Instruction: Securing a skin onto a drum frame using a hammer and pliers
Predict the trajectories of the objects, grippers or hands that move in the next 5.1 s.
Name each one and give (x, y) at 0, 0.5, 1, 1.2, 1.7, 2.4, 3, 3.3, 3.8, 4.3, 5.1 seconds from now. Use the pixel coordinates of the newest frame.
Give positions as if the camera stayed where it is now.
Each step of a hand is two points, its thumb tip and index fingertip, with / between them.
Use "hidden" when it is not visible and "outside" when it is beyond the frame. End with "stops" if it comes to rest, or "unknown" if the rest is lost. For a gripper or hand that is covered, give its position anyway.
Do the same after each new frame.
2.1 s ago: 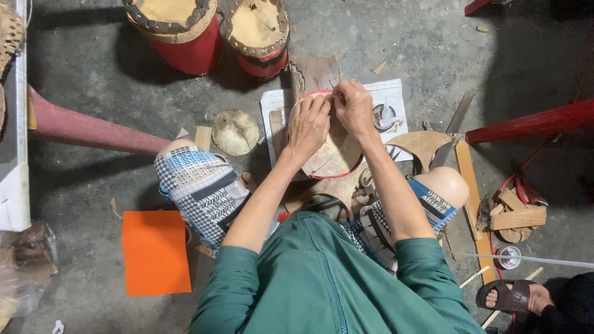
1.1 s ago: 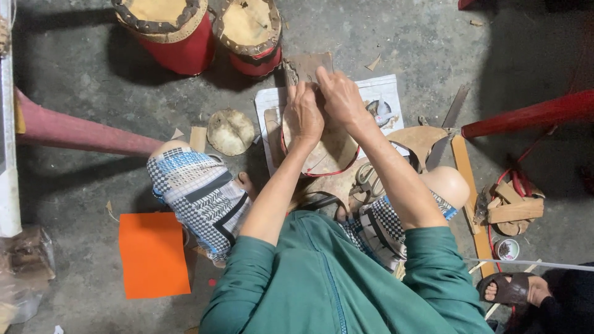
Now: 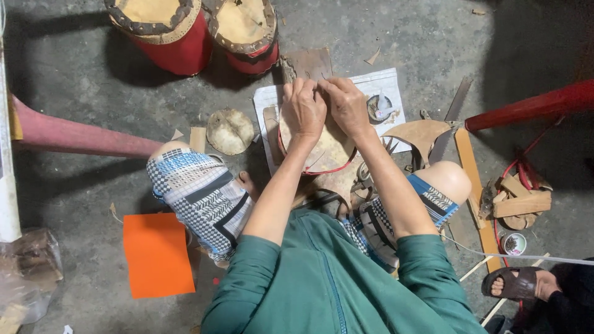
claw hammer: hidden hidden (390, 196) (390, 196) (390, 196) (390, 196) (390, 196) (390, 196) (399, 197) (491, 174) (378, 119)
metal scissors: (365, 176) (365, 176) (365, 176) (365, 176) (383, 172) (407, 189) (404, 192) stops
curved tan hide scrap: (336, 184) (336, 184) (336, 184) (336, 184) (336, 184) (336, 184) (388, 166) (407, 150) stops
right hand: (331, 87)/(319, 83) (355, 83)/(351, 61) (424, 186)/(423, 190) (393, 190)/(394, 192) (369, 178)/(387, 184) (390, 188)/(395, 190) (391, 174)/(390, 176) (423, 182)/(432, 188) (351, 191)/(357, 197) (379, 169)/(383, 167) (365, 117)/(377, 94)

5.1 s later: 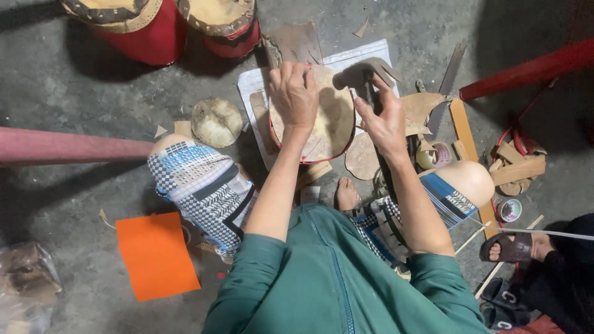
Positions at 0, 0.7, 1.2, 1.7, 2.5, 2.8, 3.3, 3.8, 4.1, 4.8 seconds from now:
claw hammer: (373, 107) (350, 84) (339, 86) (347, 91) (346, 90) (347, 91) (359, 102) (357, 157) (350, 173) (356, 165)
left hand: (308, 71)/(306, 72) (307, 73)/(307, 68) (308, 76)/(307, 76) (312, 74)/(308, 75) (315, 82)/(308, 64) (316, 83)/(310, 66) (314, 82)/(311, 66) (314, 85)/(311, 67) stops
right hand: (358, 102)/(369, 77) (334, 82)/(335, 52) (324, 79)/(327, 57) (326, 90)/(338, 90) (330, 92)/(341, 95) (331, 93)/(340, 93) (343, 90)/(349, 98) (376, 130)/(370, 135) (364, 150)/(367, 153) (358, 69)/(360, 75)

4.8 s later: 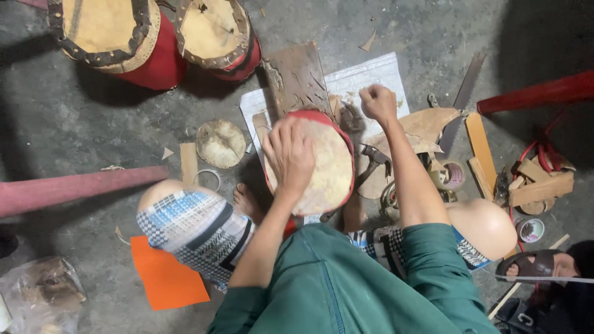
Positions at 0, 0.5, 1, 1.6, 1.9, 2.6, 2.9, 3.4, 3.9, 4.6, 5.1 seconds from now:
red drum body: (310, 153) (309, 134) (312, 133) (321, 150) (324, 153) (322, 161) stops
round pale drum skin: (309, 166) (318, 166) (321, 167) (322, 152) (325, 153) (321, 164) (323, 165) (327, 187) (326, 187) (325, 166) (324, 165)
small thin nail: hidden hidden hidden (343, 35) (338, 86) hidden hidden hidden hidden hidden (331, 123)
left hand: (309, 134)/(303, 121) (324, 141)/(321, 129) (328, 141)/(326, 128) (322, 119)/(313, 100) (325, 118)/(315, 101) (326, 131)/(318, 118) (331, 136)/(311, 119) (319, 158)/(315, 152) (315, 163)/(311, 162) (325, 136)/(325, 119) (324, 131)/(327, 124)
right hand: (362, 91)/(365, 96) (303, 86)/(303, 83) (295, 101)/(293, 96) (340, 36)/(339, 33) (335, 92)/(337, 84) (338, 120)/(339, 117) (341, 123)/(342, 123) (346, 169)/(346, 175) (336, 187)/(334, 191) (344, 135)/(344, 135) (335, 125)/(335, 124)

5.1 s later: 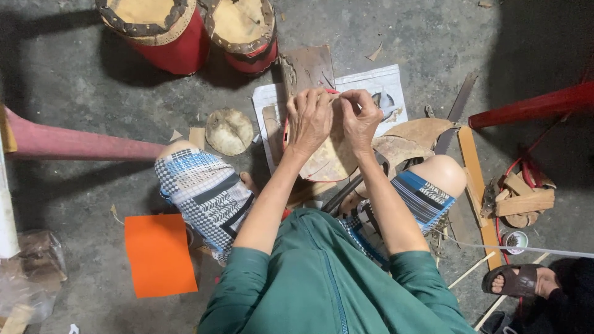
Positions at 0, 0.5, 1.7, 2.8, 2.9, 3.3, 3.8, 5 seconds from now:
claw hammer: (355, 183) (355, 183) (355, 183) (353, 183) (355, 182) (385, 163) (372, 117) (362, 108)
right hand: (341, 99)/(342, 96) (336, 98)/(335, 98) (336, 95)/(330, 92) (355, 175)/(366, 178) (358, 173)/(367, 176) (387, 150)/(402, 145) (350, 112)/(373, 94) (346, 103)/(352, 94)

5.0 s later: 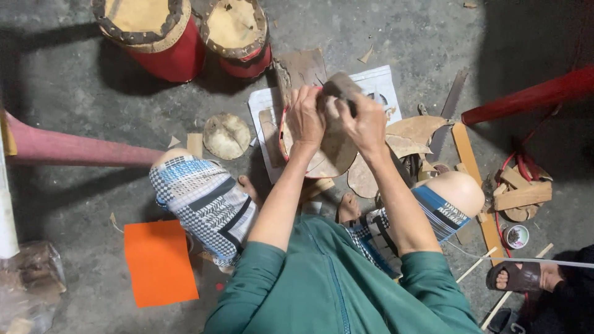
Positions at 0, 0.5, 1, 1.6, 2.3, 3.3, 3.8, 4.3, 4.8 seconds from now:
claw hammer: (352, 108) (364, 104) (358, 104) (353, 104) (365, 97) (357, 103) (363, 98) (363, 97) (347, 108)
right hand: (336, 103)/(341, 94) (348, 98)/(355, 86) (343, 100)/(347, 84) (338, 97)/(344, 85) (349, 96)/(354, 70) (340, 97)/(344, 85) (344, 87)/(349, 91) (347, 95)/(349, 72) (333, 104)/(343, 92)

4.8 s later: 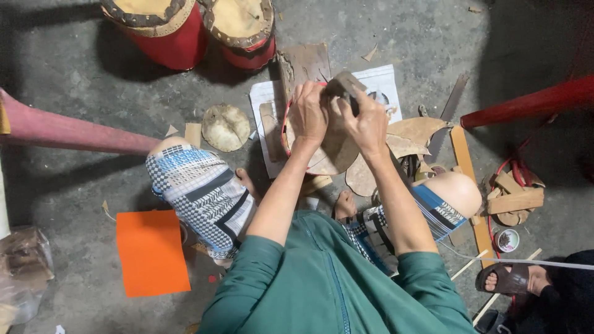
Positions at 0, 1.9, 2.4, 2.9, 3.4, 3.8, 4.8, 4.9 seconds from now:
claw hammer: (353, 106) (363, 101) (372, 101) (356, 103) (360, 99) (362, 98) (387, 126) (389, 127)
left hand: (323, 95)/(327, 95) (344, 128)/(332, 97) (342, 125)/(329, 97) (341, 128)/(331, 96) (341, 123)/(330, 96) (340, 126)/(331, 96) (341, 125)/(330, 97) (338, 122)/(329, 97)
right hand: (339, 101)/(350, 89) (350, 97)/(353, 85) (353, 96)/(357, 78) (344, 96)/(346, 85) (345, 95)/(350, 83) (348, 93)/(352, 82) (377, 117)/(390, 102) (381, 118)/(393, 103)

